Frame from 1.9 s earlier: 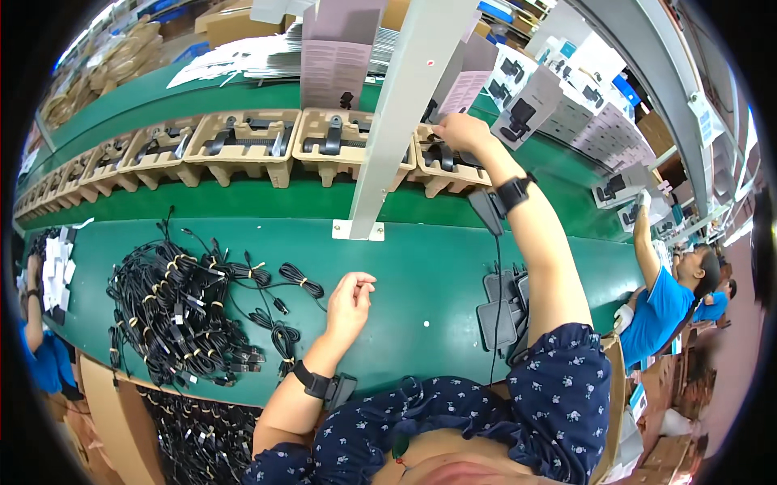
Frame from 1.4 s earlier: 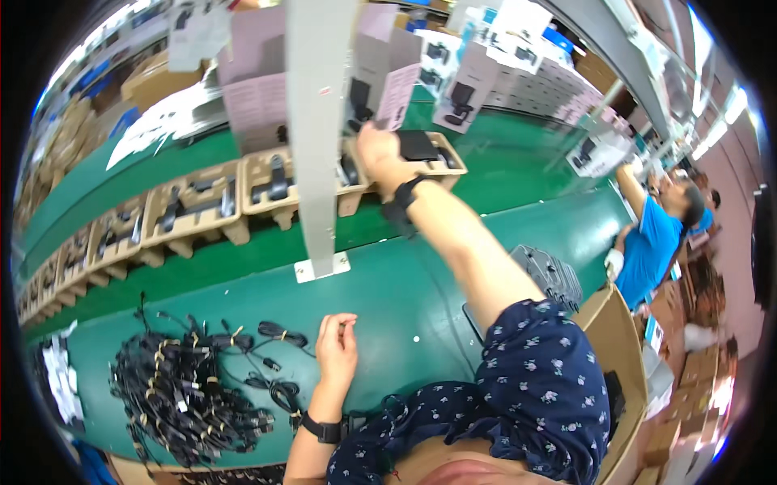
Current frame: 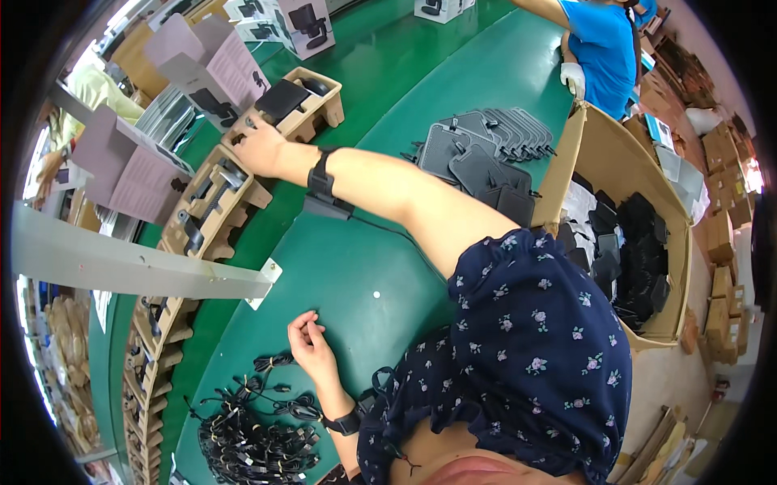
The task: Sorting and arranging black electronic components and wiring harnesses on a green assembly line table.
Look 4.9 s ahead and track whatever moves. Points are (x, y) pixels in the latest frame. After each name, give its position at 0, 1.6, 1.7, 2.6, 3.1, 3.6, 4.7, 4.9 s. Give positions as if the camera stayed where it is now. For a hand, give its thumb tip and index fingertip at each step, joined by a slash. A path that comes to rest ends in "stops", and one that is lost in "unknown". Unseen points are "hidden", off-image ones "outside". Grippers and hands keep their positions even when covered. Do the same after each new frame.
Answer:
coiled black cable: (238, 139) (296, 88) stops
black rectangular plastic plate: hidden (475, 179) (466, 172) (232, 135) (263, 109) stops
coiled black cable: (273, 361) (273, 361) (273, 361) (273, 361) (273, 361) (283, 319) (343, 338) (342, 336)
left hand: (311, 321)/(311, 314) (299, 326)/(301, 319) (300, 327)/(303, 320) (315, 325)/(316, 320) (320, 315)/(315, 303) (316, 341)/(306, 335) (315, 306)/(336, 309) (328, 310)/(346, 314)
right hand: (248, 157)/(241, 148) (479, 168)/(475, 145) (474, 165)/(473, 146) (238, 140)/(256, 125) (272, 362)/(260, 340) (292, 314)/(287, 300) (326, 329)/(294, 330) (351, 329)/(318, 325)

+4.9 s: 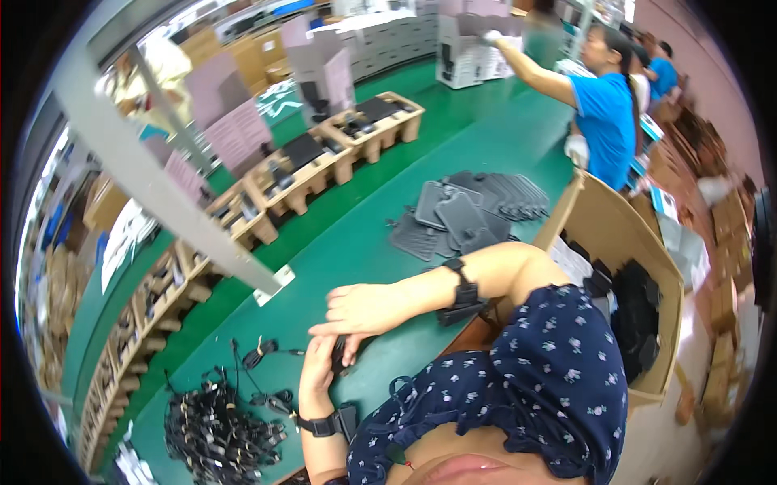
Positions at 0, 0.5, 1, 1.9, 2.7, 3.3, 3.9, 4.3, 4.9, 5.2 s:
coiled black cable: (341, 354) (290, 153) (290, 161) (289, 171) (304, 155) stops
black rectangular plastic plate: hidden hidden hidden hidden (437, 206) (375, 235) (293, 153) (313, 149) stops
coiled black cable: (259, 353) (259, 353) (259, 353) (259, 353) (259, 353) (259, 353) (259, 353) (259, 353) (276, 347) (312, 287)
left hand: (334, 328)/(349, 337) (334, 326)/(342, 320) (342, 334)/(348, 328) (340, 339)/(344, 333) (331, 333)/(336, 328) (336, 334)/(341, 327) (347, 337)/(351, 328) (350, 333)/(354, 324) (356, 328)/(358, 316) (309, 336)/(282, 334)
right hand: (352, 348)/(321, 338) (301, 159)/(300, 144) (282, 174)/(281, 172) (299, 181)/(287, 180) (446, 259)/(450, 226) (367, 231)/(371, 209) (266, 147)/(274, 146) (290, 242)/(291, 232) (289, 350)/(274, 339) (322, 295)/(306, 284)

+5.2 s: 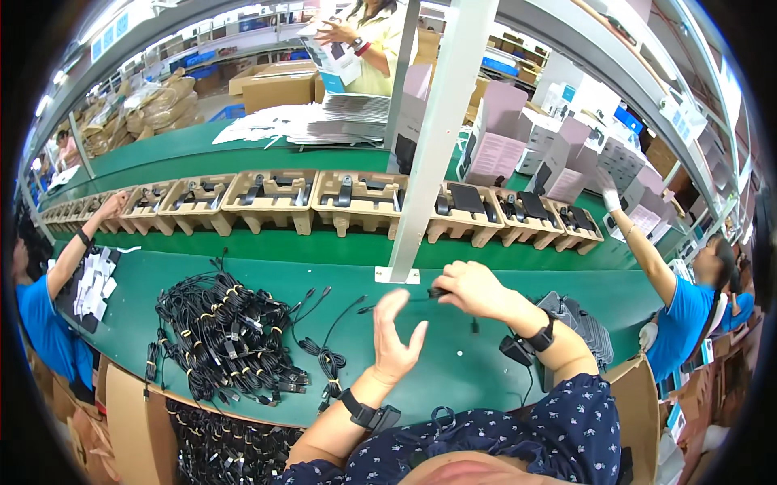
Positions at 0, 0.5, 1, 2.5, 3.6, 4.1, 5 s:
coiled black cable: (438, 292) (421, 311) (434, 338) (464, 191) hidden hidden (469, 196)
left hand: (422, 321)/(409, 303) (415, 317)/(435, 318) (434, 344)/(436, 339) (429, 346)/(434, 342) (415, 337)/(420, 335) (416, 338)/(420, 335) (424, 337)/(428, 336)
right hand: (443, 303)/(438, 287) (424, 314)/(423, 293) (447, 342)/(439, 323) (469, 185)/(473, 181) (452, 189)/(453, 192) (455, 199)/(456, 196) (472, 213)/(469, 196)

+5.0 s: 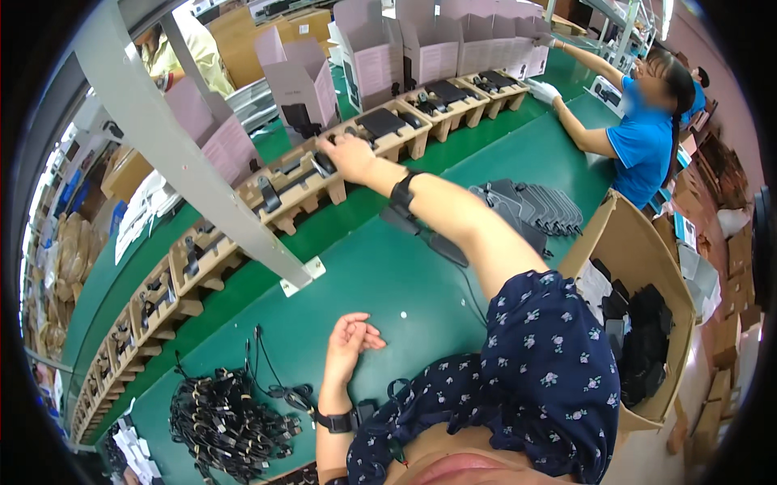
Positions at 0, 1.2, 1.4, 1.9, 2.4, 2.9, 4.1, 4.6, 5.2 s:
coiled black cable: (325, 143) (386, 142) stops
black rectangular plastic plate: hidden (473, 240) (445, 247) (374, 319) (314, 318) (313, 187) (359, 126) stops
coiled black cable: (299, 398) (299, 398) (299, 398) (299, 398) (299, 398) (299, 398) (299, 398) (303, 396) (352, 337)
left hand: (364, 322)/(369, 317) (352, 327)/(355, 319) (347, 326)/(350, 318) (365, 337)/(340, 295) (341, 324)/(344, 319) (350, 329)/(358, 322) (396, 323)/(401, 319) (400, 324)/(400, 315) (372, 328)/(374, 317)
right hand: (340, 156)/(327, 142) (514, 307)/(491, 243) (485, 299)/(459, 251) (378, 326)/(368, 307) (343, 330)/(336, 310) (333, 199)/(335, 172) (322, 358)/(305, 367) (314, 396)/(295, 395) (358, 339)/(341, 327)

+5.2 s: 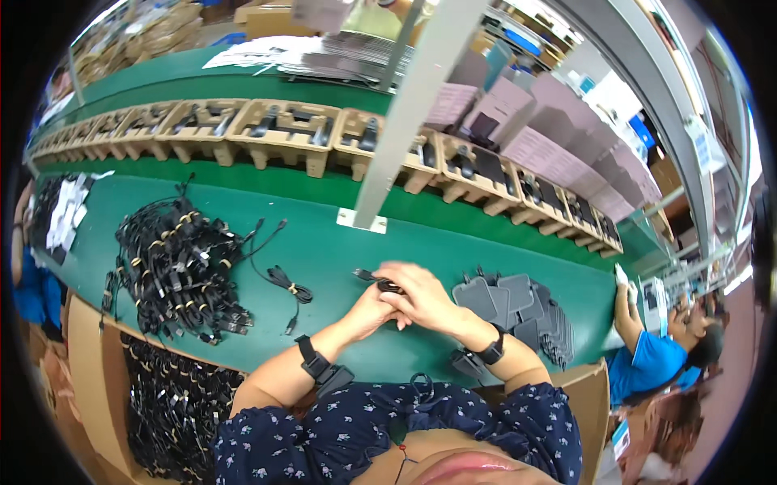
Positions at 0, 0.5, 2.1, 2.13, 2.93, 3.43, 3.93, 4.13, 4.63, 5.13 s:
coiled black cable: (386, 285) (480, 160) (473, 164) (474, 164) (540, 170) stops
black rectangular plastic plate: (475, 298) (475, 298) (475, 298) (475, 298) (465, 258) (454, 151) (484, 164) stops
coiled black cable: (289, 285) (289, 285) (289, 285) (289, 285) (289, 285) (289, 285) (289, 285) (289, 285) (365, 259) (430, 251)
left hand: (404, 292)/(408, 287) (405, 304)/(409, 290) (399, 304)/(404, 299) (398, 301)/(403, 296) (399, 300)/(405, 296) (398, 304)/(406, 300) (407, 311)/(417, 302) (412, 308)/(416, 310) (426, 309)/(433, 302) (407, 265)/(413, 261)
right hand: (390, 290)/(387, 270) (475, 165)/(482, 157) (473, 176)/(477, 164) (475, 182)/(480, 171) (473, 260)/(474, 240) (452, 126)/(449, 121) (442, 165)/(445, 165) (341, 274)/(356, 260) (373, 273)/(370, 258) (432, 272)/(428, 254)

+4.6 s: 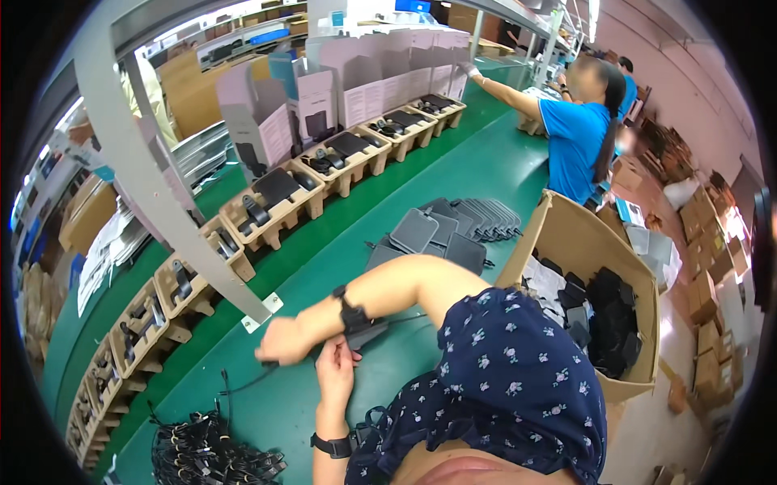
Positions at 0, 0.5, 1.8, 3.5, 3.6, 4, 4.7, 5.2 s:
coiled black cable: (270, 360) (288, 322) (243, 217) (261, 204) (262, 204) (263, 202) hidden hidden
left hand: (347, 348)/(347, 337) (288, 345)/(294, 332) (312, 372)/(314, 365) (310, 378)/(311, 371) (311, 378)/(311, 371) (308, 382)/(309, 375) (296, 382)/(294, 375) (290, 383)/(289, 378)
right hand: (287, 361)/(275, 353) (304, 338)/(289, 325) (232, 207)/(252, 197) (261, 204)/(258, 178) (261, 203)/(261, 182) (263, 200)/(269, 190) (272, 205)/(272, 201) (276, 213)/(277, 206)

